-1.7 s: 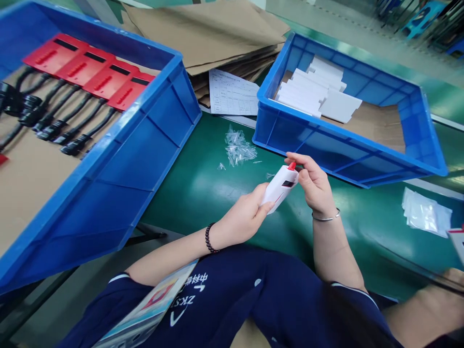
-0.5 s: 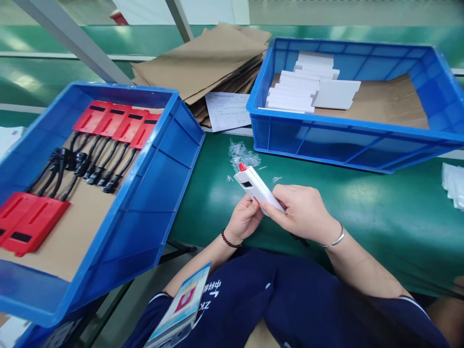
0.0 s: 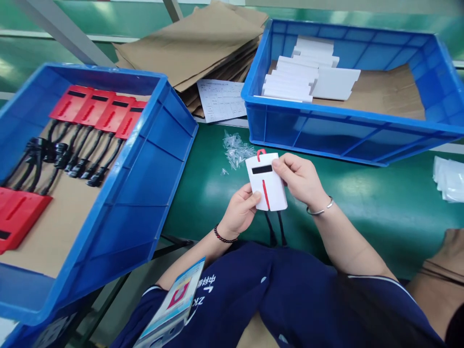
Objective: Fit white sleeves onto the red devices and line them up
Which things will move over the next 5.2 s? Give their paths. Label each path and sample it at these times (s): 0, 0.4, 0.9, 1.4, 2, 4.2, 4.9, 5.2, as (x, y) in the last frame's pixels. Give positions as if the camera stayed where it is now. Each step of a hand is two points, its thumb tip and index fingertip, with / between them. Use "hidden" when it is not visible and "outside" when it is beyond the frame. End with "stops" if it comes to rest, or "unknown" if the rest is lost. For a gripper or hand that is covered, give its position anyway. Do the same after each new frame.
red device in white sleeve with black cables: (266, 182) (266, 169) (263, 171) (263, 175) (264, 175) hidden hidden hidden
red device with black cables: (19, 220) (19, 220) (19, 220) (19, 220) (19, 220) (19, 220) hidden (128, 217)
left hand: (265, 192)/(267, 184) (266, 185)/(266, 174) (271, 191)/(262, 177) (267, 196)/(265, 180) (270, 196)/(271, 182) outside outside (89, 220)/(113, 200)
right hand: (272, 162)/(281, 179) (277, 179)/(280, 188) (273, 184)/(275, 190) (272, 187)/(276, 193) (272, 188)/(276, 194) unknown

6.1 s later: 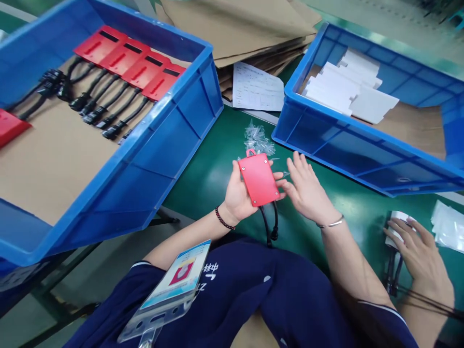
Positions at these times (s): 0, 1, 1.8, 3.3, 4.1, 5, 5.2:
red device with black cables: (259, 179) (279, 181) (281, 178) (293, 149) (430, 209) (392, 170) (370, 169)
white slotted sleeve front half: (374, 104) (374, 104) (374, 104) (374, 104) (412, 97) (293, 172) (290, 173)
white plain sleeve back half: hidden hidden hidden hidden (416, 96) (294, 177) (291, 177)
left hand: (237, 155)/(273, 161) (290, 199)/(288, 179) (290, 201)/(289, 179) (309, 164)/(311, 153) (423, 89)/(445, 80) (288, 180)/(263, 172) (284, 181)/(265, 176)
right hand: (271, 188)/(278, 160) (287, 174)/(285, 175) (286, 172)/(290, 176) (298, 198)/(287, 191) (364, 187)/(357, 178) (339, 176)/(321, 180) (322, 179)/(314, 184)

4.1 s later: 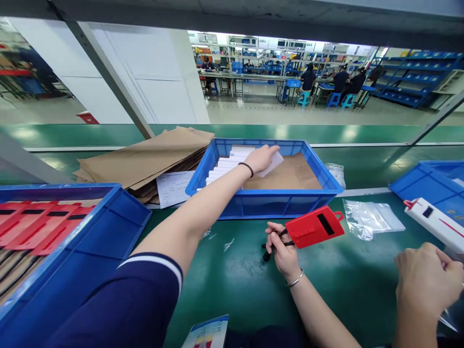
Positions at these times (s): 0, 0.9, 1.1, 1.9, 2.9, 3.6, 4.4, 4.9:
red device with black cables: (315, 227) (270, 218) (260, 222) (256, 223) (273, 230) (200, 257) (207, 258) (221, 260)
white slotted sleeve front half: (270, 161) (212, 253) (211, 256) (213, 254) (235, 243) (235, 243) (246, 231) (222, 260)
white plain sleeve back half: (270, 161) (210, 260) (209, 261) (211, 262) (194, 272) (214, 280) (207, 260) hidden
left hand: (269, 158)/(275, 151) (204, 269)/(181, 272) (203, 270)/(184, 275) (193, 263)/(200, 260) (172, 264)/(202, 244) (183, 265)/(215, 245) (191, 254)/(213, 242) (206, 253)/(230, 244)
right hand: (272, 233)/(267, 227) (242, 240)/(240, 246) (232, 249)/(237, 252) (230, 257)/(233, 255) (250, 261)/(258, 257) (214, 292)/(218, 276) (240, 242)/(249, 222) (218, 254)/(222, 234)

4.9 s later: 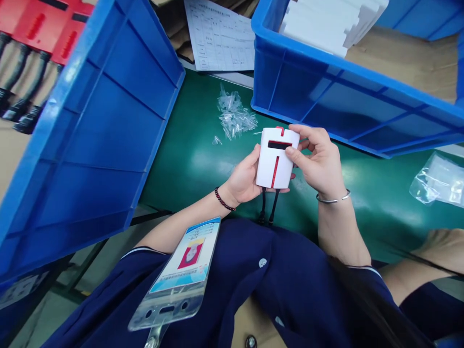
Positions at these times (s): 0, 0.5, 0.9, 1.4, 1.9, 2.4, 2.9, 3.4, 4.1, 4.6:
red device with black cables: (277, 159) (278, 158) (277, 160) (284, 163) (282, 163) (286, 166) (286, 167) (272, 156) (301, 157) (302, 163)
white slotted sleeve front half: (277, 159) (278, 158) (277, 160) (284, 163) (282, 163) (286, 166) (285, 173) (271, 156) (302, 157) (302, 164)
white plain sleeve back half: hidden hidden hidden hidden hidden hidden hidden (277, 152) (290, 157) (301, 160)
left hand: (258, 144)/(287, 146) (260, 143)/(286, 146) (271, 153)/(285, 147) (287, 163)/(291, 152) (282, 162)/(289, 154) (283, 171)/(287, 158) (275, 181)/(281, 162) (272, 161)/(270, 160) (286, 174)/(285, 161) (280, 178)/(280, 177)
right hand: (284, 149)/(288, 129) (284, 147)/(289, 128) (284, 151)/(289, 133) (298, 141)/(291, 144) (296, 140)/(289, 141) (307, 140)/(297, 140) (305, 157)/(300, 147) (280, 175)/(293, 189) (330, 137)/(318, 160) (326, 156)/(322, 142)

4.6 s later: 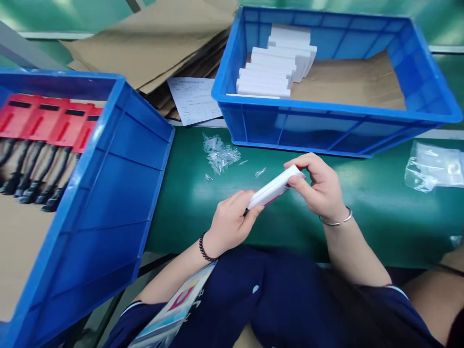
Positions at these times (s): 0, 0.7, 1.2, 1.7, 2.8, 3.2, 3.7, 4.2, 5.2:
red device with black cables: (276, 188) (267, 175) (264, 181) (266, 177) (293, 189) (287, 177) (270, 173) (281, 175) hidden
white slotted sleeve front half: (276, 189) (267, 175) (264, 181) (267, 177) (294, 190) (287, 177) (271, 173) (281, 175) hidden
white plain sleeve back half: (274, 185) hidden hidden hidden (288, 191) (277, 183) (266, 176) hidden hidden
left hand: (262, 204)/(263, 201) (270, 196)/(264, 186) (268, 193)/(262, 178) (267, 190)/(272, 173) (273, 207)/(284, 197) (268, 194)/(266, 188) (267, 189)/(271, 187) (271, 189)/(269, 188) outside
right hand: (290, 179)/(286, 167) (279, 185)/(278, 186) (277, 191)/(275, 190) (270, 210)/(271, 175) (292, 205)/(299, 174) (312, 180)/(307, 164) (266, 215)/(269, 198) (287, 195)/(288, 186) unknown

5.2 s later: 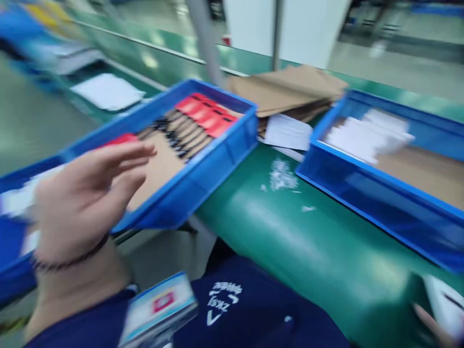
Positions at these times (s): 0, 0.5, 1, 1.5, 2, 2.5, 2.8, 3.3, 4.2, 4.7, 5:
red device with black cables: (120, 141) (115, 147) (153, 170) (323, 205) (300, 199) (296, 204) (299, 208) (305, 210) (308, 213) (307, 209) (301, 207)
left hand: (154, 176)/(154, 147) (123, 155)/(116, 143) (146, 175)/(153, 154) (288, 192)/(319, 199) (291, 192)/(316, 199) (305, 211)/(300, 198) (309, 220)/(305, 199) (310, 228)/(313, 203) (311, 231)/(314, 206) (311, 225)/(312, 201) (308, 221)/(305, 199)

